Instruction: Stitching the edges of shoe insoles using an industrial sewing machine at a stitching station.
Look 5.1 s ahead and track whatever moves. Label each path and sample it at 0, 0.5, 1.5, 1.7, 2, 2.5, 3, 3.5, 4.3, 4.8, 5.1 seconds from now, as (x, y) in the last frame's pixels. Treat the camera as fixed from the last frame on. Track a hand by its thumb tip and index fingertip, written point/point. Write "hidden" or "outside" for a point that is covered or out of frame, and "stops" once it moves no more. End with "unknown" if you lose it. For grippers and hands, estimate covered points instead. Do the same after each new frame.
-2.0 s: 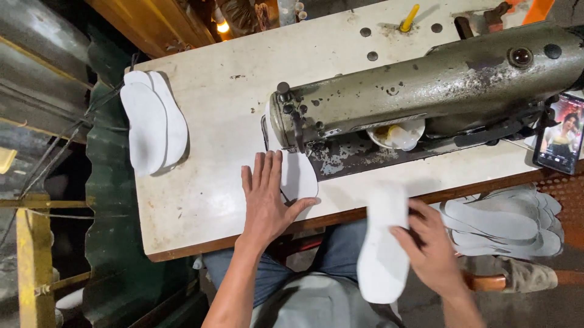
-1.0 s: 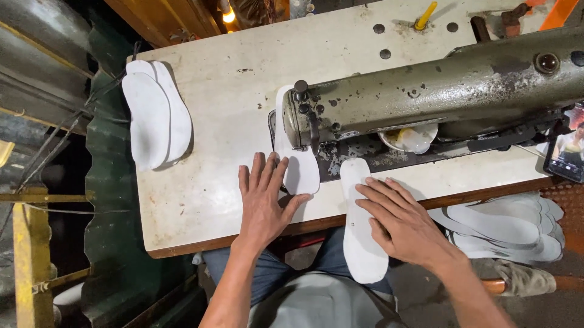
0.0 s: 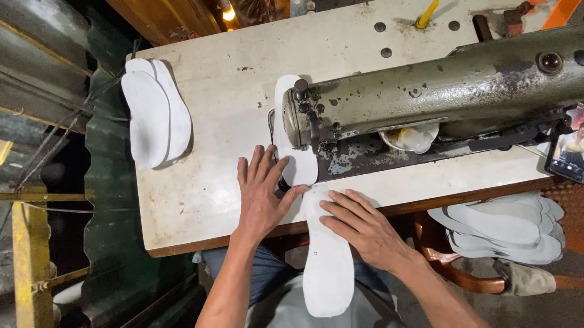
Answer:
white shoe insole: (292, 135) (292, 129) (289, 121) (288, 119) (288, 117) (287, 113) (286, 108) (283, 102) (281, 95) (279, 92) (281, 87)
white shoe insole: (326, 250) (321, 246) (315, 233) (314, 233) (313, 229) (312, 226) (312, 222) (311, 218) (306, 209) stops
left hand: (305, 186)/(288, 158) (297, 184)/(299, 179) (287, 185)/(299, 173) (284, 187)/(299, 173) (283, 186)/(297, 173) (286, 186)/(297, 169) (286, 185)/(296, 165) (288, 182)/(295, 161) (287, 177)/(292, 154) (283, 171)/(289, 150) (283, 160)/(285, 142)
right hand: (339, 225)/(322, 217) (329, 225)/(314, 217) (326, 212)/(310, 207) (326, 211)/(308, 206) (326, 206)/(307, 203) (327, 203)/(307, 199) (321, 204)/(308, 195) (320, 203)/(309, 192) (321, 194)/(307, 185) (329, 192)/(306, 179) (324, 190)/(311, 180)

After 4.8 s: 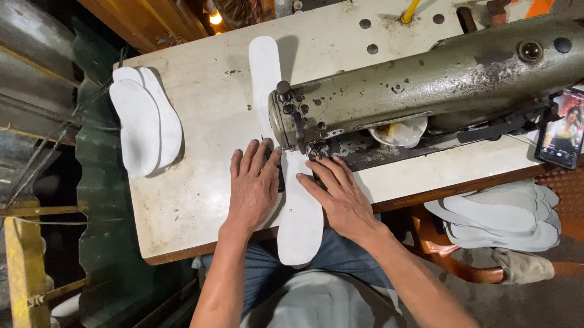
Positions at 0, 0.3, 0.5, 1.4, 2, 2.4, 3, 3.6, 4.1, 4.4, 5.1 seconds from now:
white shoe insole: (267, 92) (268, 87) (275, 83) (240, 99) (159, 118) (151, 125) stops
white shoe insole: (300, 206) (298, 205) (300, 205) (304, 199) (300, 189) (301, 187) (301, 177) (299, 174) (299, 169) (299, 166) (297, 161)
left hand: (276, 170)/(280, 149) (275, 160)/(276, 142) (277, 155)/(273, 142) (244, 156)/(226, 129) (154, 166)/(134, 150) (297, 237)/(288, 198) (302, 234)/(297, 212) (301, 229)/(294, 204) (301, 222)/(292, 199) (302, 218)/(292, 195) (305, 208)/(292, 184)
right hand: (322, 189)/(299, 177) (316, 188)/(304, 178) (320, 187)/(307, 180) (326, 191)/(316, 184) stops

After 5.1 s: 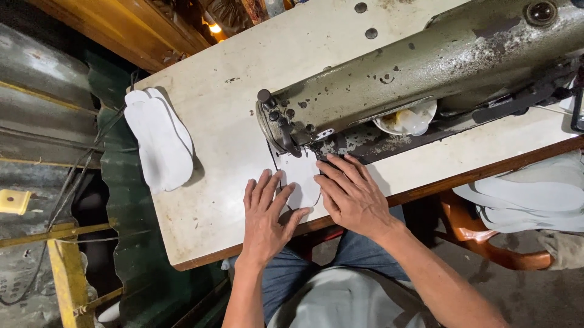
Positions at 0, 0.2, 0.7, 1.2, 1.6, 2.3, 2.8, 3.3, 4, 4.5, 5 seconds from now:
white shoe insole: (297, 162) (296, 161) (304, 166) (304, 157) (300, 155) (287, 135) (284, 130) (280, 124) (269, 122) (253, 152) (261, 177)
left hand: (310, 209)/(296, 185) (310, 207)/(294, 182) (311, 205)/(285, 160) (311, 198)/(286, 157) (309, 193)/(286, 148) (298, 185)/(281, 144) (296, 180)/(278, 140) (305, 175)/(280, 130) (303, 172)/(275, 135) (294, 183)/(269, 154) (291, 200)/(274, 177)
right hand: (321, 188)/(315, 180) (320, 188)/(316, 180) (323, 191)/(319, 176) (329, 191)/(322, 177) (328, 191)/(320, 176) (324, 188)/(310, 173) (311, 194)/(309, 169) (307, 195)/(308, 165) (304, 191)/(308, 161) (305, 192)/(310, 154) (304, 192)/(310, 153)

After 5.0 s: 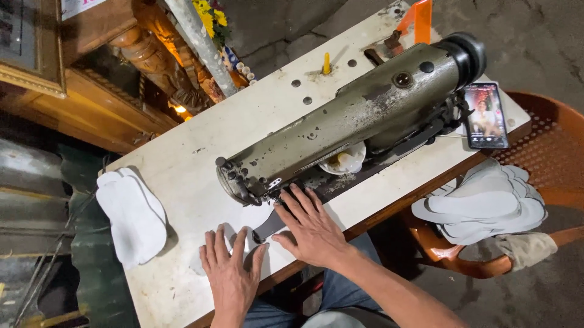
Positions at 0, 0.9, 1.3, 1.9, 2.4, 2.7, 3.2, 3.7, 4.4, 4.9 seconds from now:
white shoe insole: (233, 232) (267, 235) (270, 232) (270, 225) (269, 220) (268, 218) (265, 213) (264, 211) (262, 206) (265, 198)
left hand: (264, 249)/(245, 230) (298, 294)/(283, 277) (295, 286)/(287, 272) (298, 274)/(290, 256) (298, 267)/(289, 251) (296, 263)/(288, 248) (291, 257)/(285, 242) (286, 251)/(281, 236) (279, 244)/(272, 228) (280, 238)/(265, 214)
right hand: (273, 239)/(274, 202) (282, 228)/(276, 207) (287, 226)/(277, 208) (290, 225)/(278, 210) (292, 224)/(278, 211) (292, 225)/(278, 211) (294, 224)/(278, 211) (292, 224)/(277, 211) (295, 225)/(279, 211) (298, 224)/(284, 212)

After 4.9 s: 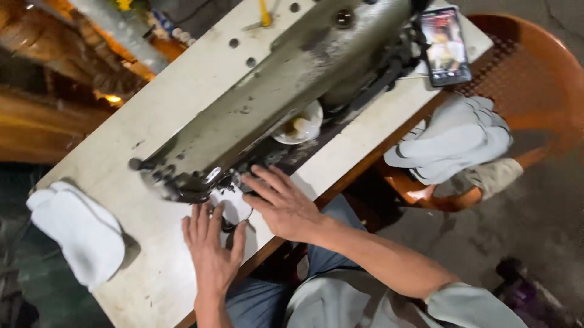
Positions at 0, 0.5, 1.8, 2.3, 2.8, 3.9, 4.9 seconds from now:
white shoe insole: (219, 187) (209, 172) (185, 163) (184, 157) (183, 154) (157, 154) (176, 237)
white shoe insole: (443, 144) (443, 144) (442, 158) (418, 171) (263, 256) (224, 245) (230, 233)
left hand: (243, 225)/(224, 203) (236, 222)/(217, 200) (220, 208)/(196, 185) (213, 203)/(196, 180) (211, 199)/(200, 180) (195, 193)/(184, 178) (195, 265)/(168, 267)
right hand: (260, 206)/(243, 197) (328, 244)/(315, 241) (418, 163)/(422, 145) (413, 178)/(415, 176) (257, 222)/(252, 206) (247, 229)/(242, 225) (262, 217)/(245, 218)

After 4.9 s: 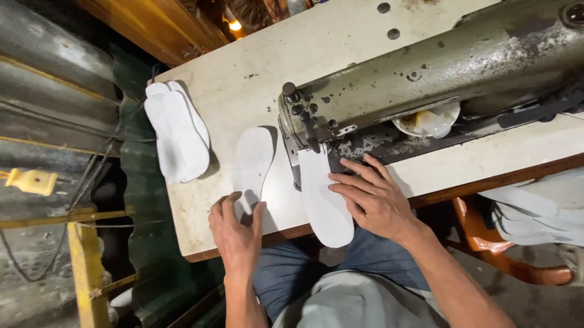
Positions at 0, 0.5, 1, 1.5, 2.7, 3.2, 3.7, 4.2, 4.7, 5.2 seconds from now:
white shoe insole: (253, 173) (219, 161) (195, 147) stops
white shoe insole: (323, 193) (324, 194) (323, 190) (323, 184) (320, 177) (323, 175) (322, 170) (320, 167) (320, 163) (317, 157)
left hand: (262, 205)/(239, 196) (228, 195)/(220, 188) (321, 238)/(306, 203) (336, 236)/(318, 207) (330, 227)/(318, 201) (330, 222)/(318, 197) (333, 218)/(318, 193) (333, 209)/(317, 185) (330, 202)/(313, 176) (327, 197)/(309, 170)

